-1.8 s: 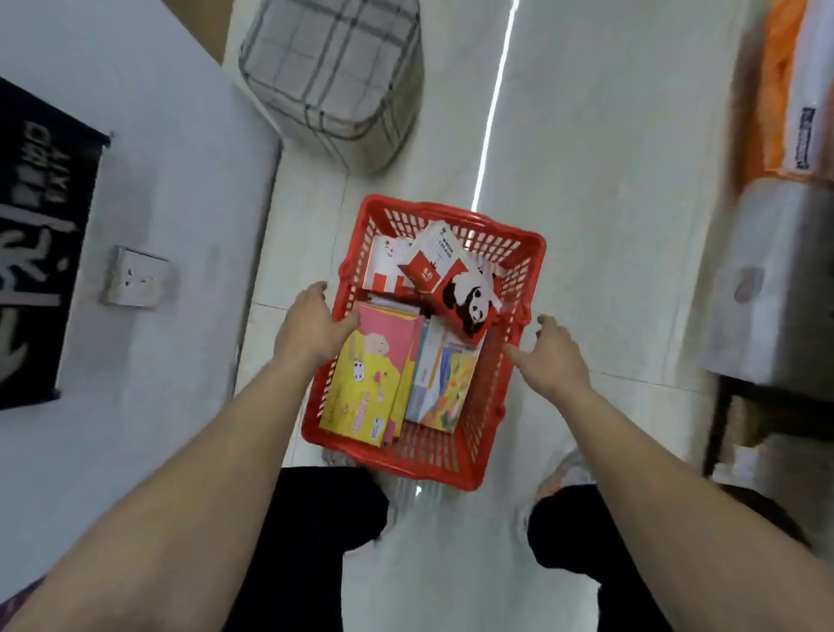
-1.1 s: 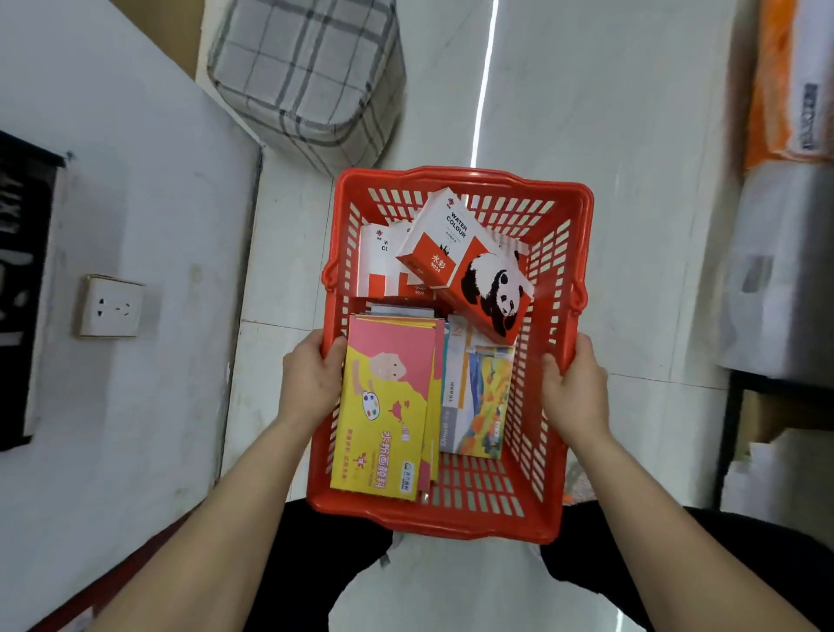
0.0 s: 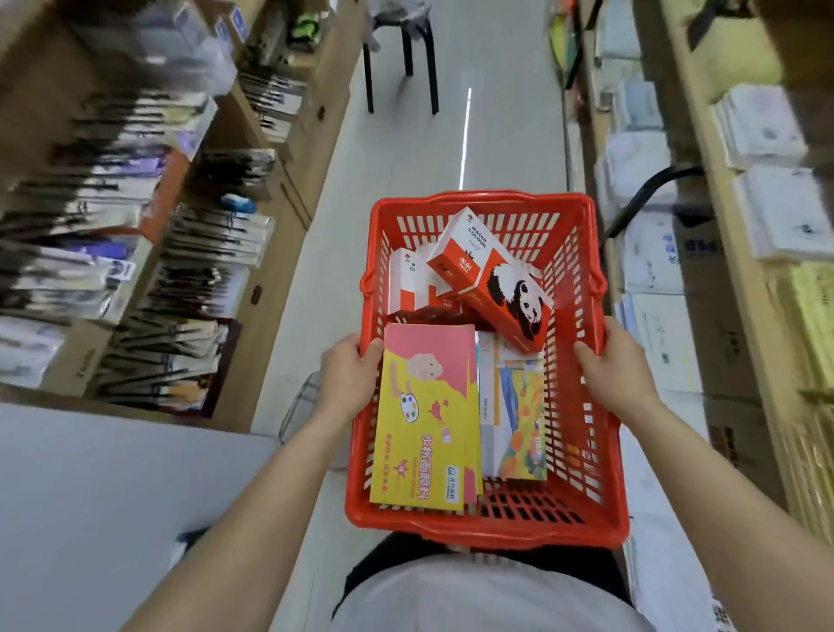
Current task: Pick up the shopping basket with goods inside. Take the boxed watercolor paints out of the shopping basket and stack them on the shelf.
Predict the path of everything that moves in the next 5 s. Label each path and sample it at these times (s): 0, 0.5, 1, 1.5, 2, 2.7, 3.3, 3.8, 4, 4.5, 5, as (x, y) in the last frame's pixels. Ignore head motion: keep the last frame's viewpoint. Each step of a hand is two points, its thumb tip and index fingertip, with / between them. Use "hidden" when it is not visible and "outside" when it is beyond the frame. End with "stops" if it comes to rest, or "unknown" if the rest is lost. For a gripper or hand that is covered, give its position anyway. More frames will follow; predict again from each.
red plastic shopping basket: (486, 369) (474, 147) (425, 25) outside outside outside outside stops
panda watercolor box: (491, 278) (491, 278) (491, 278) (491, 278) (491, 278) (491, 278) outside stops
left hand: (378, 335)/(387, 350) (389, 115)/(395, 127) outside/(358, 4) outside outside outside outside outside outside outside outside
right hand: (577, 340)/(580, 325) (537, 94)/(541, 87) outside outside outside outside outside outside outside outside outside

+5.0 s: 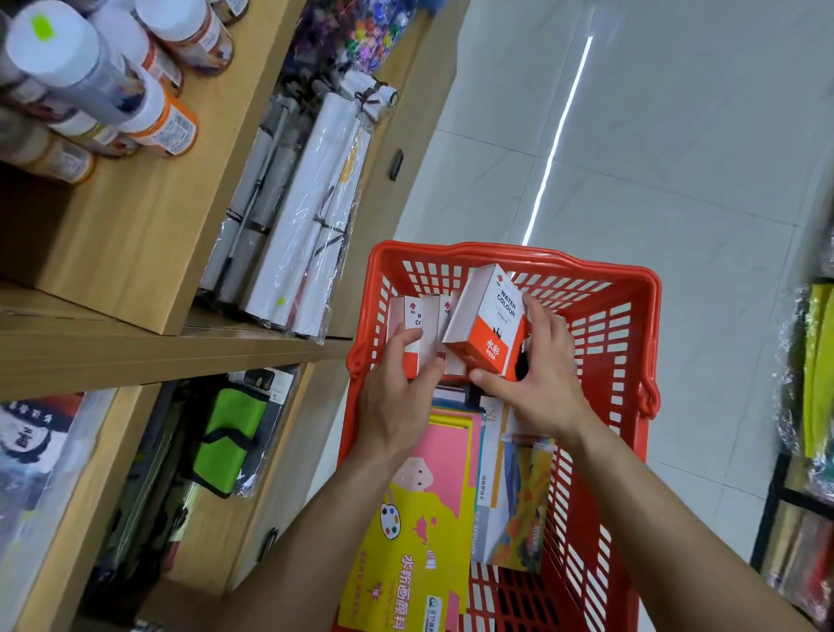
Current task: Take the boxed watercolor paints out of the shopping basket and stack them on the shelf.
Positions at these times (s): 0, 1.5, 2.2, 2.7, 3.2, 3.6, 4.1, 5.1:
panda watercolor box: (495, 332) (452, 499) (450, 508) (450, 508) (450, 508) hidden hidden hidden
panda watercolor box: hidden (511, 339) (518, 349) (518, 335) (431, 407) (445, 524) (464, 538) (474, 528)
panda watercolor box: (409, 326) (409, 326) (409, 326) (409, 326) (409, 326) (409, 326) (409, 326) (462, 339)
left hand: (440, 353)/(425, 329) (385, 433)/(378, 411) (499, 342)/(463, 307) (501, 343)/(475, 309) (339, 468)/(321, 399) (386, 606)/(320, 513) (467, 544)/(425, 454) (458, 540)/(409, 445)
right hand: (476, 365)/(524, 296) (519, 389)/(521, 376) (521, 348)/(536, 330) (531, 347)/(539, 330) (513, 366)/(494, 360) (501, 475)/(506, 435) (529, 470)/(530, 448) (456, 321)/(445, 302)

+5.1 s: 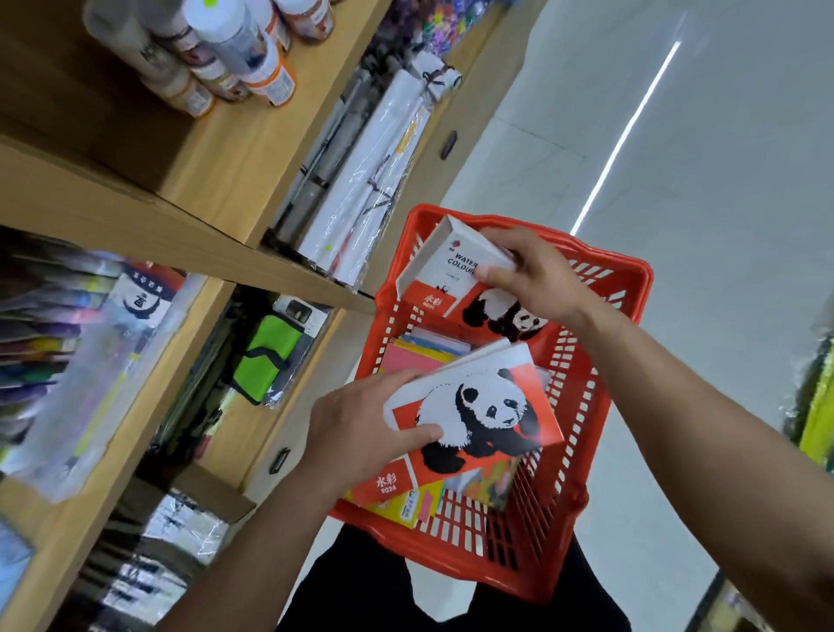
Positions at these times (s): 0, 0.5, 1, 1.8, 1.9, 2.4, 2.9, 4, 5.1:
panda watercolor box: (456, 424) (420, 461) (395, 502) hidden hidden hidden hidden hidden hidden
panda watercolor box: (474, 284) (444, 416) (394, 461) (440, 455) (436, 447) (391, 376) (329, 384) hidden hidden
left hand: (443, 426)/(418, 359) (361, 410)/(362, 391) (368, 449)/(352, 400) (412, 440)/(435, 383) (407, 434)/(429, 369) (373, 382)/(397, 321) (321, 391)/(349, 351) unknown
right hand: (472, 269)/(467, 256) (414, 355)/(411, 330) (471, 372)/(486, 335) (461, 443)/(503, 414) (459, 447)/(497, 410) (440, 420)/(471, 419) (469, 455)/(535, 429) unknown

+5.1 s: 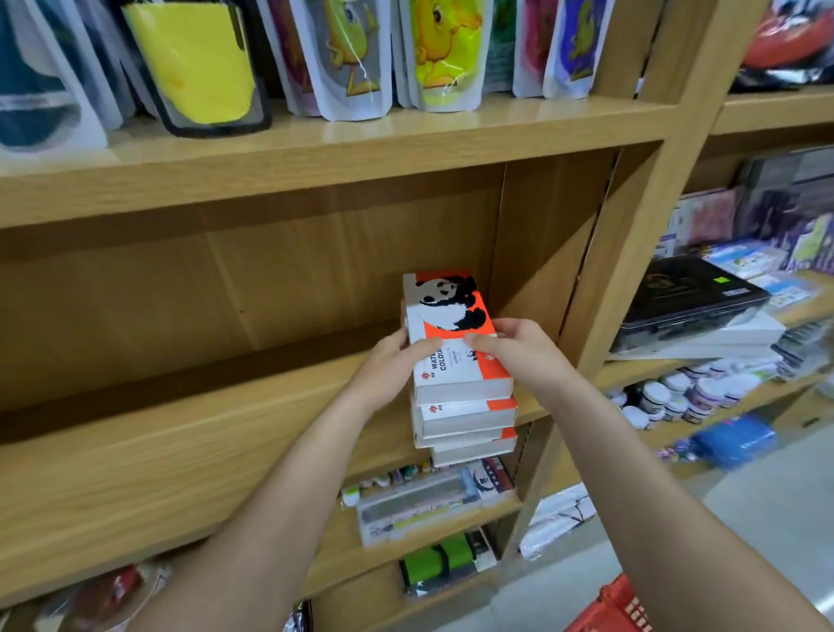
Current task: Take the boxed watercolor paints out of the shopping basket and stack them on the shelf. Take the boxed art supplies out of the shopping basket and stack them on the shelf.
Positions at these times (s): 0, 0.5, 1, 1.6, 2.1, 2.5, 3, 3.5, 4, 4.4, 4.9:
panda watercolor box: (453, 332) (463, 329) (479, 303) (494, 282) stops
left hand: (438, 337)/(444, 330) (428, 392)/(425, 365) (450, 363)/(439, 339) (489, 347)/(459, 319) (481, 351)/(459, 322) (445, 383)/(437, 355) (563, 605)/(564, 581) outside outside outside outside
right hand: (465, 332)/(467, 330) (478, 447)/(492, 396) (495, 418)/(521, 392) (511, 388)/(544, 367) (481, 378)/(531, 360) (474, 362)/(525, 335) outside outside outside outside outside

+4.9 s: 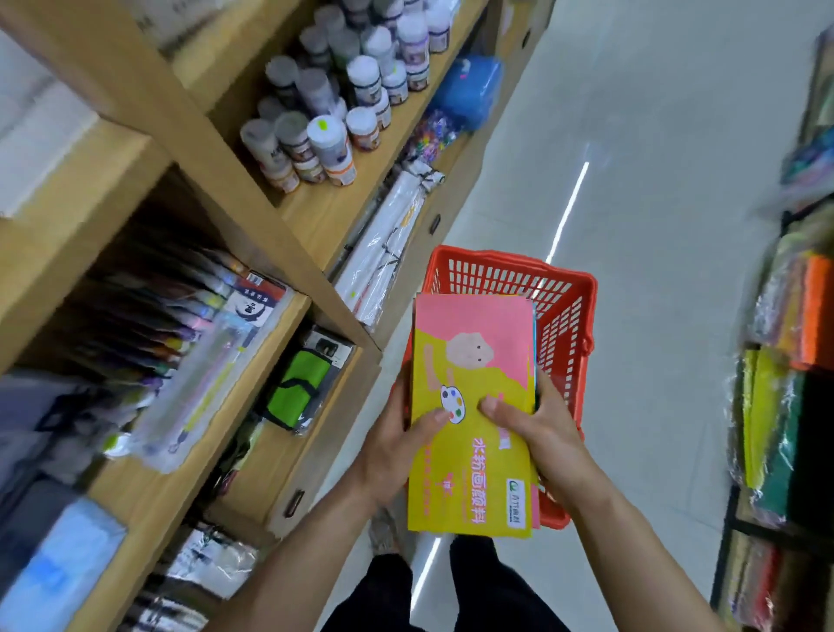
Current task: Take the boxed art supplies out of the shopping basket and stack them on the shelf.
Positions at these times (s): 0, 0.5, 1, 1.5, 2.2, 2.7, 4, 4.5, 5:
red plastic shopping basket: (502, 378) (502, 378) (502, 378) (502, 378) (502, 378) (502, 378) (490, 369) stops
stack of yellow and pink paint boxes: (473, 413) (113, 372) outside outside outside outside hidden hidden hidden
stack of white Marie's watercolor boxes: hidden (380, 458) (380, 458) (380, 458) (380, 458) (380, 458) (445, 404) stops
left hand: (453, 408)/(433, 364) outside outside outside outside outside (414, 372)/(406, 346) (417, 371)/(409, 348) (427, 369)/(410, 351)
right hand: (478, 407)/(493, 364) (83, 384)/(112, 258) outside outside outside outside (444, 367)/(455, 359) (441, 361)/(446, 354) (447, 376)/(454, 346)

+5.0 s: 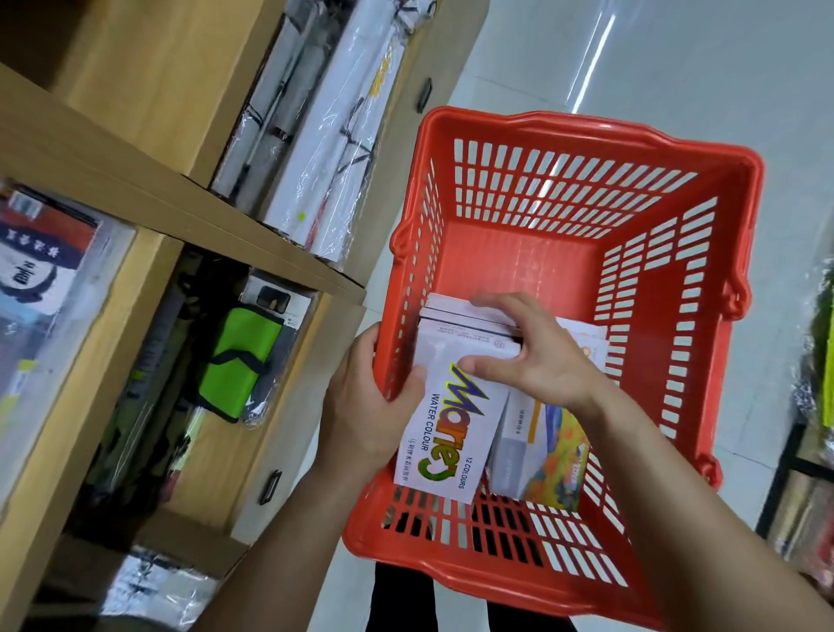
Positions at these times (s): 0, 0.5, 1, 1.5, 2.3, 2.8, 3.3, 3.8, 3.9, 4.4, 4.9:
red plastic shopping basket: (560, 362) (564, 362) (563, 364) (576, 418) stops
stack of white Marie's watercolor boxes: (459, 404) (452, 402) (446, 407) (531, 467) hidden hidden hidden hidden hidden hidden hidden
left hand: (423, 365)/(391, 325) (417, 364)/(393, 336) (414, 355)/(404, 338) (420, 395)/(390, 335) unknown
right hand: (460, 368)/(469, 305) (436, 399)/(528, 299) (437, 393)/(529, 302) (522, 427)/(609, 290) unknown

